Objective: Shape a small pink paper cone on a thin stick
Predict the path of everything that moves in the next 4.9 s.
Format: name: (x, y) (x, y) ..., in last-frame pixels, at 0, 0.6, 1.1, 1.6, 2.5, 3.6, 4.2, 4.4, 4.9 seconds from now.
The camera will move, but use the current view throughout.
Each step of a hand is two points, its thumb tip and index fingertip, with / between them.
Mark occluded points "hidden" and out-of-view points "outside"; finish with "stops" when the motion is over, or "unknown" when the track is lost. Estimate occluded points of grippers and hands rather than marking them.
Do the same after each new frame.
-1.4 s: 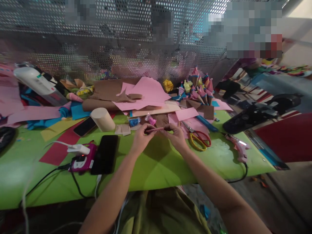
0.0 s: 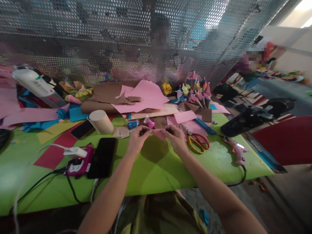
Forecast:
right hand: (161, 131)/(162, 132) (159, 134)/(161, 134) (159, 134)/(161, 136) (159, 133)/(160, 135) (158, 135)/(159, 137) (159, 134)/(160, 135) (158, 134)/(159, 134) (156, 135)/(157, 133) (161, 130)/(161, 129)

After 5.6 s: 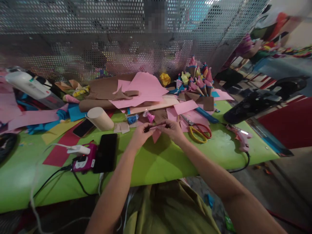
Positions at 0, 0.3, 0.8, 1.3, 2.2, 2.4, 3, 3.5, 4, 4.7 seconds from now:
small pink paper piece: (156, 132) (152, 123) (152, 127) (152, 126) (153, 126) (153, 128) (151, 122) stops
left hand: (156, 129)/(156, 128) (150, 125)/(147, 125) (150, 123)/(150, 126) (150, 123)/(150, 122) (150, 124)/(148, 124) (150, 124)/(149, 123) (152, 125)/(153, 125) (148, 123)/(148, 126) (149, 123)/(148, 126) (151, 123)/(150, 123)

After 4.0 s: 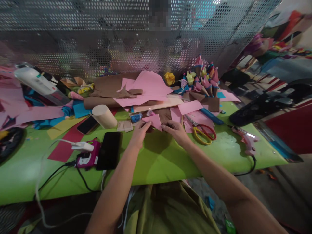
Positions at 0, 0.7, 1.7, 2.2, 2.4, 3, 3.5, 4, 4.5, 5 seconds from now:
small pink paper piece: (154, 122) (155, 122) (152, 126) (149, 124) (149, 124) (151, 128) (153, 121) stops
thin yellow stick: (183, 121) (183, 121) (183, 121) (181, 123) (180, 124) (154, 127) (163, 128) (164, 131) (164, 131) (160, 127)
left hand: (153, 121)/(152, 125) (155, 122)/(153, 122) (157, 126)/(154, 124) (152, 123)/(151, 123) (152, 124)/(152, 122) (158, 128)/(156, 126) (157, 125)/(156, 124) (156, 125)/(156, 125) (157, 124)/(156, 125) (159, 125)/(157, 125)
right hand: (160, 127)/(162, 130) (163, 128)/(161, 127) (161, 126)/(160, 125) (182, 124)/(180, 119) (183, 128)/(179, 124) (163, 126)/(161, 124) (164, 128)/(159, 125) (162, 131)/(158, 127) (161, 132)/(159, 129) (162, 127)/(163, 127)

